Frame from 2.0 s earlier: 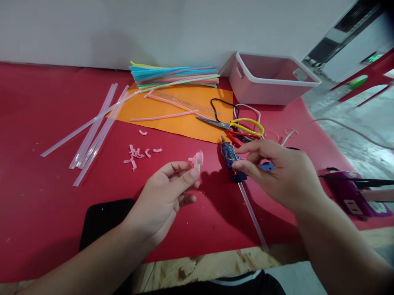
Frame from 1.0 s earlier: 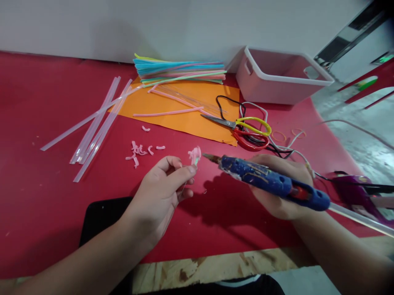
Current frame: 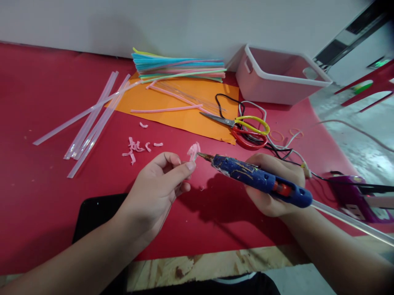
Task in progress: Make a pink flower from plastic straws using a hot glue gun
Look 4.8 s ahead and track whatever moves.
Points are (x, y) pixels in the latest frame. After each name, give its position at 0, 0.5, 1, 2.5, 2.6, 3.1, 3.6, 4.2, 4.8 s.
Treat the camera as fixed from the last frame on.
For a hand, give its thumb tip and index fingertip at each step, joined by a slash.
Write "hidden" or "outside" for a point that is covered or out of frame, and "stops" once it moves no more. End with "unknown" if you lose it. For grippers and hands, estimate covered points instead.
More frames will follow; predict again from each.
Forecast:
pink flower on a wire stem: (194, 152) (193, 152) (195, 152) (214, 157) (213, 160) (208, 155) (209, 154) (203, 159) (214, 177)
blue hot glue gun: (259, 179) (259, 182) (258, 181) (229, 154) stops
small curved pink petal piece: (147, 147) (147, 147) (147, 147) (147, 147) (147, 147) (178, 143) (220, 139) (227, 188) (224, 180)
left hand: (198, 163)/(179, 167) (197, 167)/(180, 168) (197, 166)/(180, 169) (210, 180)/(187, 179) (211, 181)/(186, 180) (208, 176)/(182, 176) (209, 177)/(199, 167) (212, 176)/(205, 175) (211, 176)/(212, 183)
right hand: (248, 182)/(248, 177) (249, 185)/(248, 179) (249, 185)/(248, 179) (164, 140)/(161, 144) (153, 145)/(146, 149) (153, 149)/(143, 148) (221, 135)/(221, 133) (229, 189)/(230, 182) (233, 180)/(236, 179)

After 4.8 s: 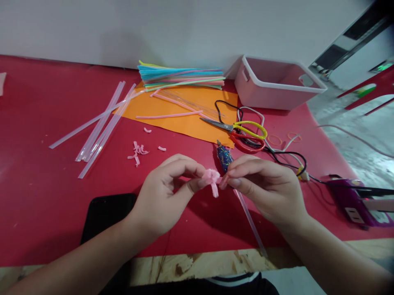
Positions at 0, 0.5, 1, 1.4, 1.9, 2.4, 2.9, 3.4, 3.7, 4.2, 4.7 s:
pink flower on a wire stem: (211, 178) (200, 158) (211, 173) (213, 175) (215, 176) (215, 174) (217, 177) (218, 178) (218, 175) (218, 176) (224, 183)
small curved pink petal piece: (220, 180) (219, 176) (223, 180) (221, 181) (220, 181) (220, 180) (222, 181) (223, 182) (224, 179) (222, 180) (234, 189)
left hand: (209, 177)/(209, 183) (210, 173)/(203, 176) (216, 181)/(208, 184) (216, 188)/(209, 188) (218, 191)/(208, 192) (221, 192)/(209, 188) (224, 197)/(212, 193) (225, 198)/(213, 195) (223, 192)/(211, 193) (225, 200)/(212, 195) (224, 197)/(216, 192)
right hand: (229, 180)/(230, 179) (224, 178)/(220, 169) (229, 184)/(236, 167) (228, 181)/(226, 183) (224, 181)/(226, 183) (220, 186)/(223, 174) (226, 185)/(226, 184) (225, 183)/(229, 189) (222, 187)/(225, 175) (221, 185)/(224, 184) (228, 194)/(229, 195)

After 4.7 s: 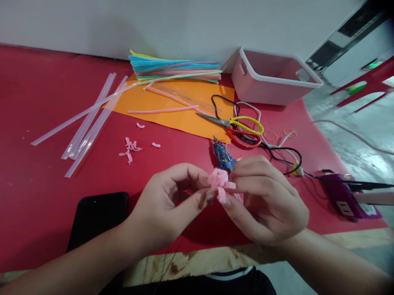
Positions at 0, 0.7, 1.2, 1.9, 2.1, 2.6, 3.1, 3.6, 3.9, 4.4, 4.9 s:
pink flower on a wire stem: (219, 180) (228, 197) (211, 165) (218, 176) (221, 179) (220, 179) (222, 183) (221, 181) (221, 181) (220, 181) (224, 185)
small curved pink petal piece: (230, 186) (239, 199) (220, 171) hidden hidden hidden hidden hidden hidden hidden hidden
left hand: (220, 194)/(211, 190) (205, 200)/(211, 212) (212, 182)/(205, 185) (218, 195)/(207, 194) (218, 197)/(209, 193) (217, 196)/(209, 193) (217, 197)/(210, 198) (216, 205)/(207, 196) (216, 204)/(207, 196) (209, 202)/(207, 195) (212, 204)/(211, 204)
right hand: (223, 192)/(225, 192) (225, 204)/(225, 206) (218, 189)/(227, 177) (226, 183)/(228, 185) (229, 184)/(232, 185) (230, 187)/(232, 188) (231, 188)/(232, 191) (227, 194)/(231, 193) (231, 194)/(229, 194) (230, 188)/(229, 189) (231, 191)/(231, 195)

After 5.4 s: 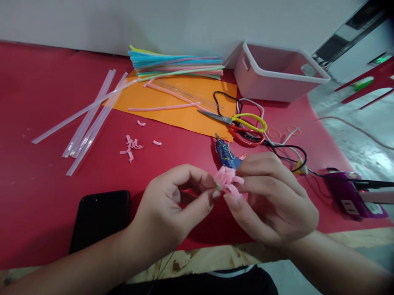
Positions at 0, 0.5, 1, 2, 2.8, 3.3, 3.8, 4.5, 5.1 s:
pink flower on a wire stem: (226, 179) (230, 186) (231, 185) (196, 147) (199, 149) stops
blue hot glue gun: (227, 156) (227, 156) (227, 156) (287, 170) (283, 173) (287, 174) (290, 179) (272, 192) (273, 194)
left hand: (219, 193)/(213, 192) (210, 196)/(210, 202) (214, 196)/(213, 202) (198, 164)/(190, 171) (205, 166)/(194, 173) (204, 168)/(194, 174) (202, 166)/(192, 173) (202, 165)/(196, 177) (198, 165)/(193, 178)
right hand: (230, 191)/(231, 193) (228, 196)/(228, 193) (228, 196)/(234, 201) (254, 174)/(251, 166) (255, 183)/(256, 179) (257, 183)/(255, 180) (257, 179)/(253, 175) (255, 184)/(249, 174) (257, 183)/(247, 174)

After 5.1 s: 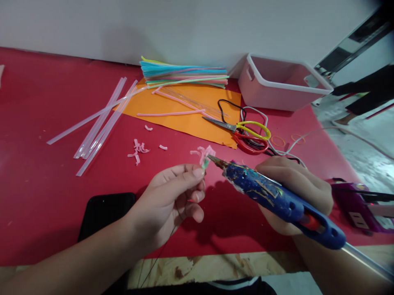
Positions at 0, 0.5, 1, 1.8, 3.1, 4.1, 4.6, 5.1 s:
pink flower on a wire stem: (206, 155) (204, 152) (202, 151) (195, 146) (210, 167) (207, 162) (190, 146) (206, 163)
blue hot glue gun: (278, 201) (264, 203) (253, 199) (251, 178) (240, 190) stops
small curved pink petal piece: (145, 151) (145, 151) (145, 151) (145, 151) (145, 151) (138, 133) (221, 137) (224, 168)
left hand: (204, 171)/(200, 183) (203, 166)/(198, 182) (197, 166)/(194, 179) (197, 161)/(190, 168) (216, 184)/(202, 191) (212, 177)/(201, 183) (193, 163)/(192, 166) (207, 178)/(207, 179)
right hand: (262, 190)/(252, 180) (260, 186)/(245, 181) (253, 187)/(241, 179) (266, 177)/(249, 168) (136, 145)/(137, 145) (153, 133)/(142, 135) (225, 130)/(220, 130) (231, 169)/(235, 163)

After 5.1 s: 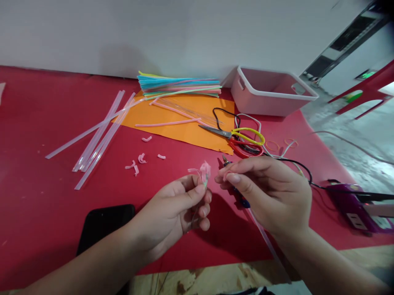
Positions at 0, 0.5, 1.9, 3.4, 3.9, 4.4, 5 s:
pink flower on a wire stem: (204, 171) (208, 176) (210, 180) (221, 212) (221, 208) (211, 176) (228, 198)
small curved pink petal piece: (220, 178) (216, 186) (217, 186) (229, 200) (230, 197) hidden hidden
left hand: (206, 187)/(206, 188) (218, 191)/(206, 193) (219, 193)/(211, 198) (206, 206)/(205, 215) (209, 204)/(206, 213) (212, 188)/(205, 194) (220, 206)/(212, 209)
right hand: (228, 177)/(231, 171) (222, 186)/(223, 184) (222, 189)/(222, 183) (229, 216)/(225, 214) (227, 214)/(224, 210) (211, 131)/(215, 143) (149, 144)/(147, 145)

